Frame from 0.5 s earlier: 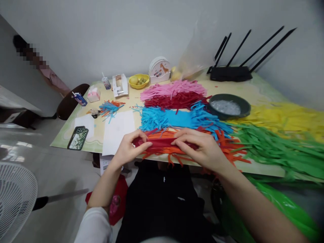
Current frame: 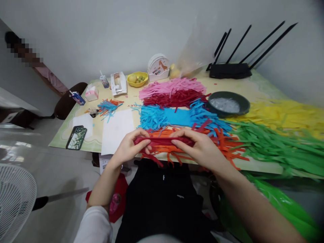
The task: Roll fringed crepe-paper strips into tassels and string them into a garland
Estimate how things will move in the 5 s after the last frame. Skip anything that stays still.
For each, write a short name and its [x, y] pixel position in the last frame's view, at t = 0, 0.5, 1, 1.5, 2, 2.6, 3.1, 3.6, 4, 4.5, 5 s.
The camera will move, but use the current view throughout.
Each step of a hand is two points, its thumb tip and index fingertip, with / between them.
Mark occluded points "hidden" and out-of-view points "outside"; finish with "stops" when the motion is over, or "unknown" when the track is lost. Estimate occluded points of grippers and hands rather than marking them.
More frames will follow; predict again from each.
red fringed crepe-paper strip: [161, 142] [161, 141] [161, 141] [160, 142] [160, 147] [163, 148] [164, 140] [162, 145] [166, 150] [166, 149] [161, 156]
left hand: [151, 141]/[149, 140] [147, 144]/[150, 146] [151, 143]/[150, 143] [150, 143]/[153, 139] [150, 149]/[156, 152] [156, 149]/[161, 148] [162, 137]/[165, 134] [152, 136]/[157, 137] [160, 137]/[163, 141] [162, 136]/[162, 136] [162, 144]/[162, 146]
right hand: [172, 140]/[172, 142] [176, 140]/[171, 143] [172, 141]/[169, 139] [171, 142]/[165, 139] [174, 145]/[165, 147] [165, 150]/[161, 152] [165, 137]/[162, 137] [212, 98]/[212, 103] unknown

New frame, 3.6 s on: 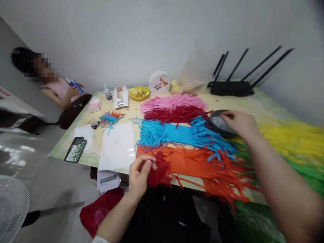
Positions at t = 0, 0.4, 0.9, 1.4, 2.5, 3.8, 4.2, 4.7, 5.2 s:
red fringed crepe-paper strip: [159, 170] [163, 177] [163, 174] [158, 180] [159, 176] [161, 177] [165, 172] [167, 176] [162, 172]
left hand: [149, 160]/[154, 160] [157, 161]/[161, 165] [160, 159]/[160, 158] [159, 169]/[159, 170] [158, 164]/[159, 166] [161, 163]/[160, 159] [165, 156]/[162, 155] [168, 156]/[164, 156] [160, 162]/[159, 161]

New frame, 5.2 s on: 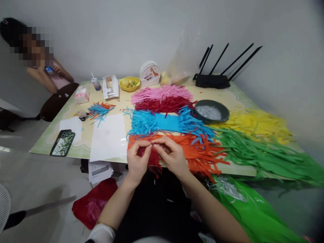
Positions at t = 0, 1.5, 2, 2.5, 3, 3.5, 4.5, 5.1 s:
red fringed crepe-paper strip: [153, 156] [97, 110] [99, 112] stops
pink fringed crepe-paper strip: hidden hidden hidden hidden hidden hidden [158, 88] [141, 72]
left hand: [152, 146]/[151, 145] [106, 108]/[105, 106] unknown
right hand: [155, 145]/[152, 144] [150, 137]/[148, 141] [161, 95]/[160, 95] [159, 93]/[161, 92] [183, 82]/[182, 84] [163, 96]/[164, 96] [159, 97]/[158, 95] [156, 92]/[157, 90]

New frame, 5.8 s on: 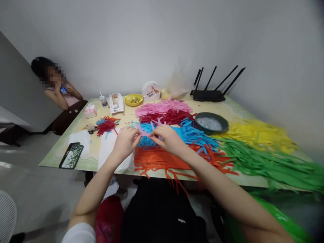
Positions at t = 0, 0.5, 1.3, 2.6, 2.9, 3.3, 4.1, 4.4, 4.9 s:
pink fringed crepe-paper strip: [145, 132] [160, 161] [167, 166] [167, 162] [170, 157] [163, 158] [162, 157] [162, 158] [166, 155]
left hand: [141, 135]/[141, 136] [149, 158]/[152, 153] [146, 165]/[151, 168] [159, 159]/[154, 162] [153, 154]/[149, 159] [153, 154]/[151, 155] [145, 155]/[146, 157] [149, 159]/[145, 162] [156, 156]/[152, 156]
right hand: [149, 137]/[149, 137] [171, 157]/[171, 158] [191, 165]/[183, 170] [176, 159]/[175, 159] [187, 159]/[180, 148] [173, 156]/[179, 162] [185, 161]/[179, 167] [186, 163]/[180, 168] [180, 157]/[178, 157]

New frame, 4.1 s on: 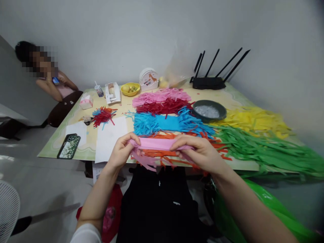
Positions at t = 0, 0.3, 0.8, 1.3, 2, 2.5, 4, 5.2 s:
pink fringed crepe-paper strip: [155, 144] [155, 145] [159, 142] [160, 142] [160, 145] [159, 145] [174, 144] [172, 149]
left hand: [138, 142]/[139, 145] [142, 146]/[139, 149] [149, 143]/[145, 143] [145, 143]/[148, 147] [150, 145]/[149, 146] [148, 148]/[151, 149] [167, 144]/[170, 140] [167, 134]/[166, 136]
right hand: [178, 147]/[171, 152] [178, 148]/[172, 153] [173, 143]/[172, 144] [175, 145]/[171, 147] [171, 145]/[171, 147] [172, 148]/[167, 148] [174, 143]/[167, 142] [189, 111]/[186, 112]

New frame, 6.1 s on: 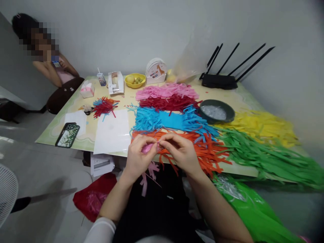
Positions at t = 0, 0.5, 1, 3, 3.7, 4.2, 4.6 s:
pink fringed crepe-paper strip: [151, 154] [156, 159] [154, 168] [188, 87] stops
left hand: [156, 144]/[157, 146] [157, 145]/[156, 145] [160, 149]/[157, 144] [148, 124]/[155, 120] [269, 129]/[265, 124] [278, 116]/[275, 115] [277, 100]/[275, 99]
right hand: [159, 142]/[159, 144] [158, 142]/[157, 143] [158, 144]/[158, 146] [270, 126]/[263, 122] [268, 123]/[269, 120] [285, 121]/[280, 119] [250, 123]/[254, 119]

